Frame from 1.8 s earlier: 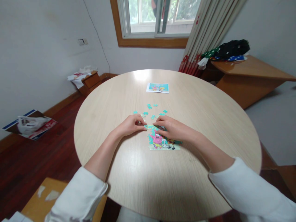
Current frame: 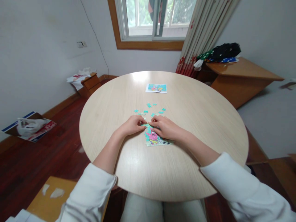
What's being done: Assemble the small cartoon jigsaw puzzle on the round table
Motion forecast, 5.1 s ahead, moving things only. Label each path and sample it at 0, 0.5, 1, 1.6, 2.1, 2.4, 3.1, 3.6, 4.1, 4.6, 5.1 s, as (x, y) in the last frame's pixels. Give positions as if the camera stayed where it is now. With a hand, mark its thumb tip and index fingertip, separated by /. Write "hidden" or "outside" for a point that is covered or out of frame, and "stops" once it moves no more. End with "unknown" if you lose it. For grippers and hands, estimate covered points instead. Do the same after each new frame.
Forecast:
green and yellow puzzle piece: (147, 126) (139, 128) stops
left hand: (145, 127)/(147, 127) (131, 106)/(129, 111) (127, 105)/(123, 106) (123, 104)/(119, 104) stops
right hand: (151, 129)/(148, 128) (149, 130)/(145, 127) (148, 131)/(143, 127) (168, 111)/(165, 110) (161, 118)/(159, 115) (162, 118)/(161, 118) (163, 119)/(164, 117) (163, 118)/(161, 116) (162, 115)/(166, 113) (162, 111)/(165, 112) (162, 114)/(162, 112)

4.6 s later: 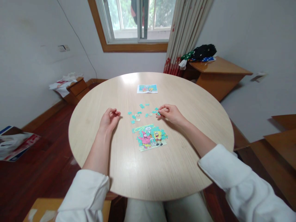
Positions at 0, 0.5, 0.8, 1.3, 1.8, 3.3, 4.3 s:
turquoise puzzle piece: (158, 113) (157, 112) (157, 112) (157, 118) (157, 116) (156, 123) (155, 123)
right hand: (155, 111)/(158, 111) (155, 113)/(155, 111) (156, 113)/(155, 110) (155, 120)/(157, 118) (157, 115)/(155, 114) (156, 123)/(156, 121) (155, 125)/(155, 124)

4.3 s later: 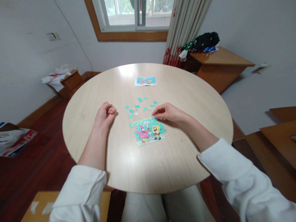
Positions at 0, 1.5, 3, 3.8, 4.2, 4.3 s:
right hand: (153, 119)/(153, 118) (154, 118)/(151, 111) (158, 110)/(161, 109) (159, 109)/(164, 108) stops

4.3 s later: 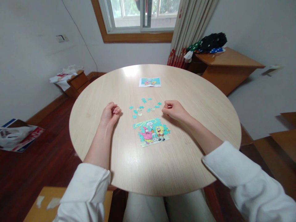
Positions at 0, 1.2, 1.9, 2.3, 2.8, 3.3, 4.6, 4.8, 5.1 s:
left hand: (119, 106)/(109, 108) (118, 106)/(109, 109) (118, 106)/(109, 109) (119, 106)/(109, 108) (118, 106)/(109, 108) (119, 106)/(109, 108) (118, 106)/(110, 108) (118, 106)/(110, 108) (118, 105)/(115, 104)
right hand: (163, 111)/(168, 111) (162, 111)/(164, 111) (159, 111)/(165, 111) (159, 111)/(165, 111) (159, 110)/(166, 110) (157, 110)/(168, 110) (159, 109)/(163, 110) (159, 109)/(162, 109) (160, 109)/(161, 109)

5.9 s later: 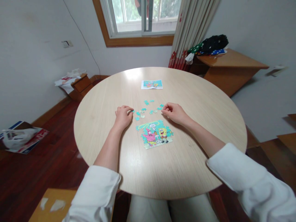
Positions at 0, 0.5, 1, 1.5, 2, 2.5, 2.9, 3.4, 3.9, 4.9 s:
turquoise puzzle piece: (134, 111) (132, 112) (132, 111) (133, 112) (143, 111) (150, 115) (165, 108) (168, 113) stops
left hand: (131, 112)/(134, 111) (129, 112)/(133, 111) (129, 112)/(133, 110) (131, 112)/(132, 112) (143, 113)/(141, 111) (149, 115)/(146, 114) (130, 105)/(127, 107) (121, 103)/(120, 107) stops
right hand: (162, 111)/(163, 112) (162, 112)/(163, 112) (162, 111)/(163, 112) (161, 112)/(163, 112) (159, 108)/(157, 110) (148, 118)/(146, 115) (162, 107)/(165, 106) (165, 113)/(167, 111) (167, 113)/(170, 111) (165, 106)/(167, 105)

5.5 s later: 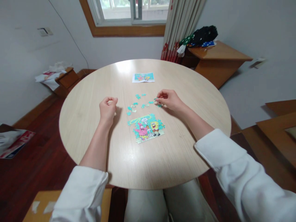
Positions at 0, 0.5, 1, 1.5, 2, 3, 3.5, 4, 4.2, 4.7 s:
partly assembled cartoon jigsaw puzzle: (147, 128) (147, 127) (144, 122) stops
turquoise puzzle piece: (156, 101) (152, 103) (153, 105) (146, 110) (140, 111) (140, 112) (158, 114) (160, 119) (159, 119) (153, 108)
left hand: (117, 98)/(114, 102) (142, 123)/(135, 121) (138, 118)/(132, 118) (121, 103)/(118, 107) (138, 111)/(136, 108) (141, 113)/(138, 113) (138, 109)/(133, 111) (137, 111)/(130, 113) (136, 111)/(130, 113) (135, 109)/(133, 111)
right hand: (154, 101)/(157, 99) (151, 103)/(152, 104) (150, 105)/(150, 103) (144, 109)/(147, 108) (140, 110)/(142, 109) (138, 113)/(138, 112) (157, 115)/(155, 114) (160, 120)/(160, 119) (159, 120)/(158, 119) (151, 109)/(153, 108)

